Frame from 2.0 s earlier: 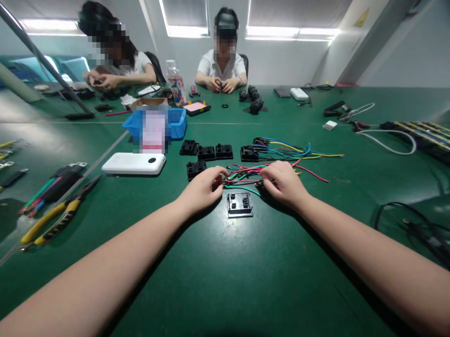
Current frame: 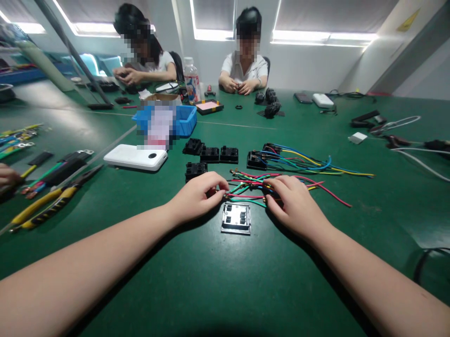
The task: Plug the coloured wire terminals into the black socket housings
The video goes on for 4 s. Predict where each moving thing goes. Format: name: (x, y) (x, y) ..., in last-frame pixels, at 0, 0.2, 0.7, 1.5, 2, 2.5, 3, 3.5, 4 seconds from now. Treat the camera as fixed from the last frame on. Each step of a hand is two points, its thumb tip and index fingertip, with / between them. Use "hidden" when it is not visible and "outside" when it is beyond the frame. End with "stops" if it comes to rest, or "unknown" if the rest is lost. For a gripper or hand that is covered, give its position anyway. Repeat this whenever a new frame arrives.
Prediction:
short red wire with terminal: hidden hidden hidden hidden hidden hidden hidden (223, 229) (270, 231)
bunch of loose coloured wires: (262, 187) (262, 187) (263, 187) (261, 190) (258, 192) (257, 195) (258, 196) (274, 196) (273, 197)
left hand: (223, 193)/(228, 194) (224, 191)/(228, 192) (226, 191)/(228, 193) (224, 193)/(228, 193) (224, 193)/(229, 193) (224, 193)/(229, 193) (223, 192)/(229, 191) (233, 209)/(248, 191) (230, 197)/(231, 199)
right hand: (268, 197)/(264, 185) (267, 198)/(263, 185) (266, 201)/(263, 190) (266, 198)/(265, 189) (264, 202)/(256, 192) (261, 205)/(254, 194) (266, 204)/(255, 184) (244, 253)/(220, 246) (271, 229)/(263, 195)

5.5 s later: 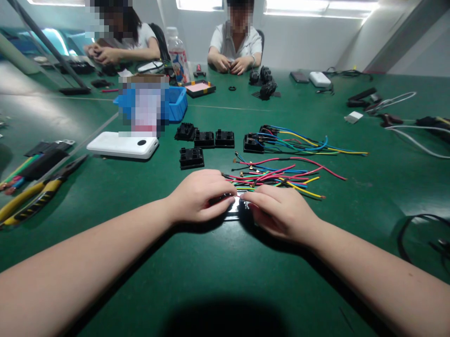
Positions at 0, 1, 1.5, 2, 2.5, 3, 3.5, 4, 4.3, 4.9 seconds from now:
left hand: (235, 199)/(236, 199) (232, 205)/(233, 207) (230, 211)/(234, 208) (226, 211)/(228, 208) (226, 211)/(230, 210) (224, 209)/(227, 210) (220, 210)/(228, 208) (218, 210)/(224, 210) stops
right hand: (254, 209)/(239, 198) (251, 215)/(239, 207) (252, 214)/(241, 211) (249, 212)/(244, 209) (248, 213)/(242, 212) (250, 216)/(237, 212) stops

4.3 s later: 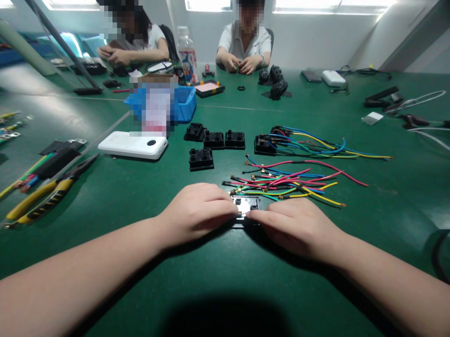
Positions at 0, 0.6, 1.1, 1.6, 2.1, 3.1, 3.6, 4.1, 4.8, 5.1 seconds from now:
short red wire with terminal: hidden hidden hidden hidden (261, 220) (255, 222) (253, 228) (250, 227) stops
left hand: (232, 216)/(237, 215) (233, 214)/(237, 215) (233, 213)/(238, 214) (235, 217)/(240, 211) (237, 221)/(230, 226) (235, 220)/(239, 217) (240, 228)/(246, 187) (239, 228)/(242, 199) (239, 226)/(246, 196) (233, 224)/(245, 195)

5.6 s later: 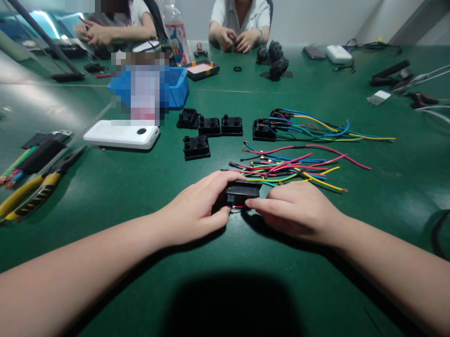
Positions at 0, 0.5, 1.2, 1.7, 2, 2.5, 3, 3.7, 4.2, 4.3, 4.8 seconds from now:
short red wire with terminal: (246, 208) (247, 209) (252, 210) (252, 211) (252, 210) (252, 209) (252, 210) (250, 212) (254, 213) stops
left hand: (227, 208)/(245, 181) (228, 210)/(246, 182) (224, 209)/(240, 184) (224, 209)/(241, 183) (226, 210)/(241, 182) (226, 208)/(240, 182) (225, 208)/(240, 182) (233, 211)/(243, 182) (238, 215)/(246, 185) stops

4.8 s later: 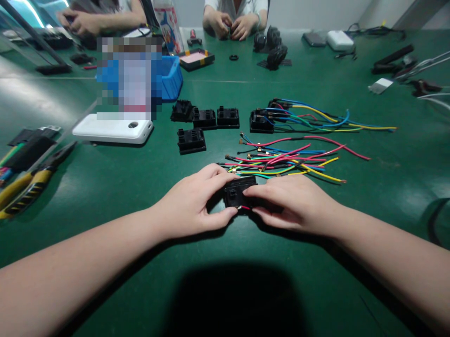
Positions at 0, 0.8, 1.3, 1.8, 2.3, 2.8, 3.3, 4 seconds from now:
black socket housing: (240, 193) (242, 202) stops
short red wire with terminal: (249, 209) (250, 209) (250, 210) (251, 211) (251, 212) (259, 215) stops
bunch of loose coloured wires: (281, 160) (281, 160) (281, 160) (281, 160) (281, 160) (273, 160) stops
left hand: (234, 210)/(242, 181) (231, 208)/(243, 197) (231, 218)/(237, 217) (234, 214)/(247, 206) (232, 211)/(245, 205) (231, 212)/(241, 207) (233, 214)/(238, 212) (235, 220)/(228, 221)
right hand: (257, 211)/(246, 199) (256, 212)/(247, 204) (256, 212)/(247, 202) (255, 212)/(246, 202) (255, 214)/(245, 201) (268, 180)/(259, 167) (266, 177)/(262, 174) (273, 172)/(263, 170)

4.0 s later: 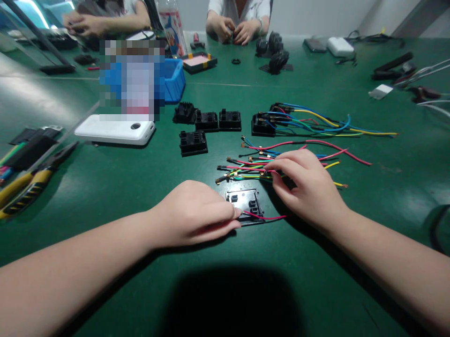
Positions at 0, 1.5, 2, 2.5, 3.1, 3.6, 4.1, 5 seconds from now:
left hand: (237, 223)/(229, 225) (238, 215)/(237, 213) stops
right hand: (275, 175)/(265, 173) (283, 170)/(275, 165) (280, 169)/(277, 168) (277, 174)/(275, 174) (276, 180)/(272, 181) (270, 179)/(265, 179) (270, 181)/(265, 181) (272, 177)/(271, 171)

